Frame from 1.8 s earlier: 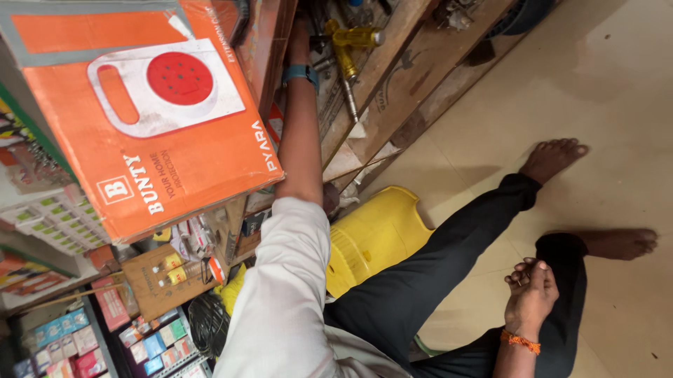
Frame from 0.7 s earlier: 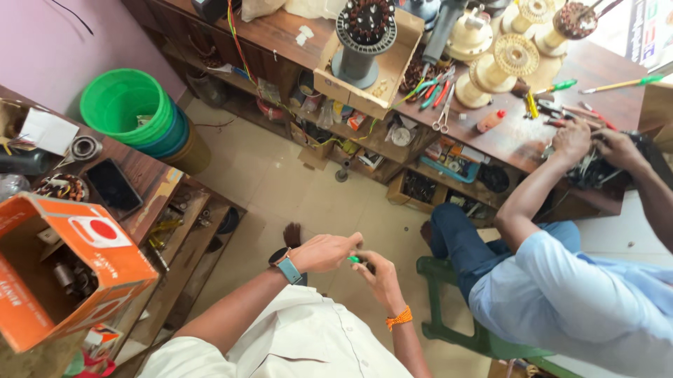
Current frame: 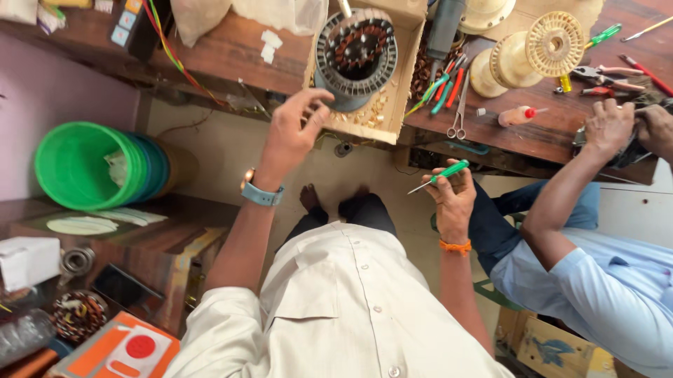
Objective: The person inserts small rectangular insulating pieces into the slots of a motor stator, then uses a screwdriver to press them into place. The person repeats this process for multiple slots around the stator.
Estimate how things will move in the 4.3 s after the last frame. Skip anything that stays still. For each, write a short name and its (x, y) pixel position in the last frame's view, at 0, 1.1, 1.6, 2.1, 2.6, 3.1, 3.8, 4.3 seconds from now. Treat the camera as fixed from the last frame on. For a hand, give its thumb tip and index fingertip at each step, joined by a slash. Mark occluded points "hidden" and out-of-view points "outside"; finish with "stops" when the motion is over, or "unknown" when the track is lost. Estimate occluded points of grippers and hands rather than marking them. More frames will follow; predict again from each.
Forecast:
green-handled screwdriver: (444, 174) (431, 40) (437, 18) (425, 22) (419, 33) (447, 44) (430, 34) (414, 58)
copper-wound motor stator with shaft: (355, 44) (365, 44) (360, 37) (364, 34) (365, 40) (372, 36) (371, 38) (368, 39)
left hand: (327, 110)/(331, 97) (357, 54)/(354, 22) (312, 58)/(306, 29) (366, 53)/(357, 12) (375, 49)/(371, 19) stops
right hand: (440, 177)/(448, 162) (423, 24)/outside (406, 5)/outside (397, 9)/outside (393, 18)/outside (422, 22)/outside (407, 12)/outside (375, 23)/outside

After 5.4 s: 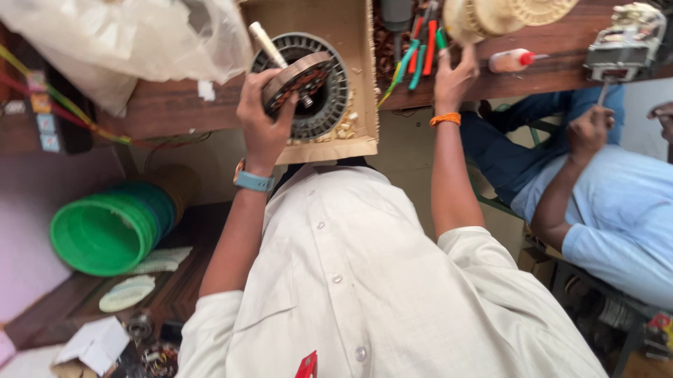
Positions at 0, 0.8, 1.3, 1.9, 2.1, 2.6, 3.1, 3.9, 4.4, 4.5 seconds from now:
green-handled screwdriver: (441, 40) (432, 24) stops
copper-wound motor stator with shaft: (299, 82) (309, 76) (299, 86) (288, 80) (289, 79) (288, 78) (297, 74) (299, 64) stops
small white insulating piece: hidden hidden hidden (468, 65) (467, 75) (464, 98) (424, 88) (311, 68) stops
left hand: (296, 92)/(278, 72) (311, 87)/(294, 69) (308, 84)/(287, 69) (288, 91)/(271, 73) (287, 91)/(270, 74) (286, 87)/(268, 72) (297, 87)/(282, 63) (307, 76)/(293, 52) (304, 81)/(292, 53) (301, 77)/(290, 55)
right hand: (447, 42)/(458, 35) (319, 80)/(303, 59) (348, 96)/(333, 71) (466, 63)/(481, 54) (464, 53)/(475, 51) (469, 88)/(471, 83) (425, 92)/(429, 85) (326, 67)/(312, 63) (320, 65)/(315, 62) (319, 65)/(316, 63)

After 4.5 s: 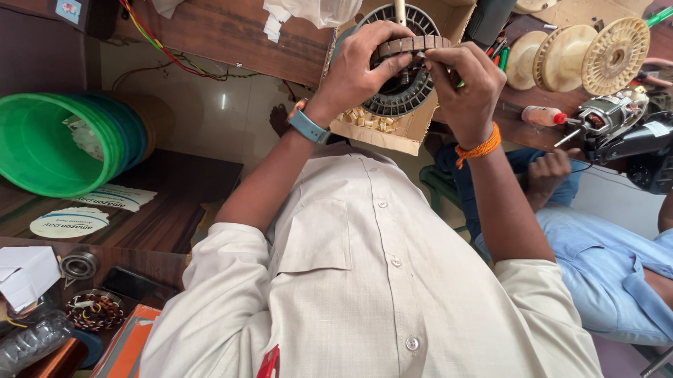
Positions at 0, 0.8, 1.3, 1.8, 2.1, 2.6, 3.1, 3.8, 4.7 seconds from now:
copper-wound motor stator with shaft: (410, 49) (414, 49) (420, 46) (413, 47) (411, 45) (401, 75) (399, 72) (399, 92) (403, 50)
left hand: (407, 60)/(407, 36) (412, 63)/(407, 40) (419, 61)/(412, 38) (411, 64)/(408, 38) (405, 62)/(405, 36) (389, 92)/(403, 63) (397, 92)/(396, 56) (394, 101)/(399, 79) (405, 66)/(408, 23)
right hand: (431, 56)/(433, 53) (432, 69)/(429, 64) (434, 70)/(426, 60) (426, 68)/(421, 54) (426, 67)/(418, 55) (403, 93)/(422, 50) (399, 88)/(414, 45) (407, 105)/(420, 63) (418, 77)/(413, 56)

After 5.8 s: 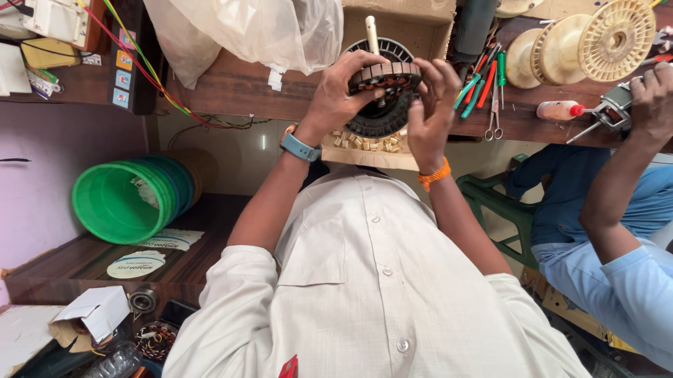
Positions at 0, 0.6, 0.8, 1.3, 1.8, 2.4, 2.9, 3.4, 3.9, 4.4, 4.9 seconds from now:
copper-wound motor stator with shaft: (385, 78) (392, 67) (406, 91) (398, 82) (434, 54) (424, 56) (425, 58) (422, 58) (423, 61) (417, 61) (415, 63)
grey slotted spool stand: (379, 91) (379, 91) (379, 91) (374, 78) (405, 50) stops
left hand: (384, 94)/(387, 64) (388, 76)/(395, 32) (419, 129)/(417, 79) (397, 104)/(372, 60) (399, 72)/(423, 30) (399, 62)/(417, 30) (405, 69)/(427, 34) (403, 67)/(426, 17) (396, 70)/(424, 52) (406, 74)/(421, 48) (397, 76)/(407, 51)
right hand: (417, 103)/(434, 64) (420, 156)/(454, 91) (452, 110)/(461, 86) (392, 113)/(393, 94) (398, 103)/(413, 78) (451, 112)/(447, 101) (424, 87)/(423, 62) (424, 92)/(420, 64) (424, 77)/(417, 79) (419, 72)/(420, 75) (417, 76)/(418, 73)

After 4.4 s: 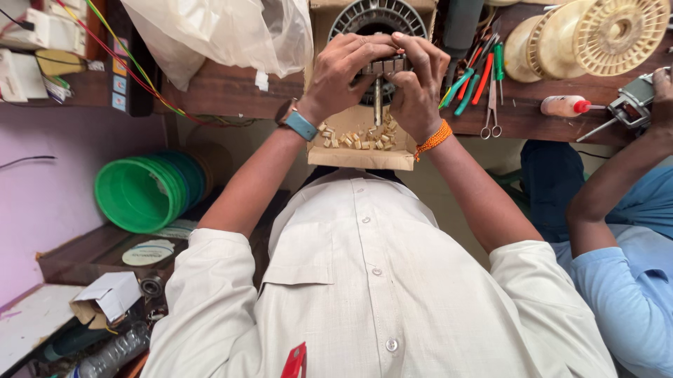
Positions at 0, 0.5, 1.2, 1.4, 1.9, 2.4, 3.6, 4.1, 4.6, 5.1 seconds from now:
copper-wound motor stator with shaft: (381, 63) (386, 67) (357, 60) stops
metal scissors: (491, 110) (491, 110) (491, 110) (491, 110) (491, 110) (487, 108) (386, 145) (388, 142) (465, 133) (476, 107)
small white insulating piece: hidden hidden hidden hidden (231, 83) (244, 114) (380, 94) (382, 96) (344, 87) (342, 113)
left hand: (380, 74)/(391, 48) (370, 76)/(377, 50) (289, 94)/(282, 74) (261, 96)/(254, 82) (253, 95)/(226, 78) (238, 121)/(239, 115) (378, 86)/(382, 84) (379, 88)/(382, 88) (341, 96)/(346, 78) (336, 112)/(340, 107)
right hand: (396, 71)/(394, 75) (396, 74)/(392, 72) (464, 112)/(463, 96) (488, 145)/(484, 131) (487, 160)/(483, 150) (482, 130)/(498, 114) (381, 194)/(373, 163) (385, 192)/(380, 169) (446, 151)/(464, 135) (475, 104)/(483, 89)

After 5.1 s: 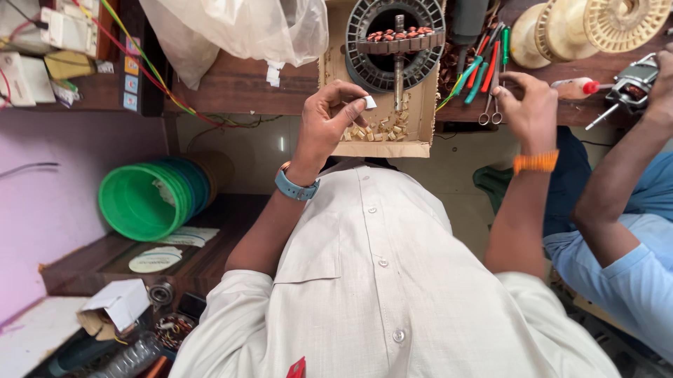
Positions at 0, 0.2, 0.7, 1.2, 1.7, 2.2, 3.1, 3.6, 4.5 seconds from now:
small white insulating piece: (369, 102) (379, 108) (374, 97) (370, 87) (384, 69) (374, 80) (366, 88) (360, 87) (366, 108)
left hand: (363, 101)/(367, 96) (369, 107)/(371, 105) (368, 99)/(371, 98) (367, 90)/(364, 87) (380, 75)/(380, 69) (371, 77)/(370, 75) (361, 84)/(360, 80) (360, 87)/(357, 82) (366, 110)/(362, 106)
right hand: (491, 94)/(498, 79) (416, 122)/(413, 100) (378, 110)/(377, 102) (375, 86)/(372, 81) (385, 71)/(387, 54) (376, 81)/(381, 75) (369, 86)/(371, 78) (365, 92)/(368, 82) (371, 106)/(374, 106)

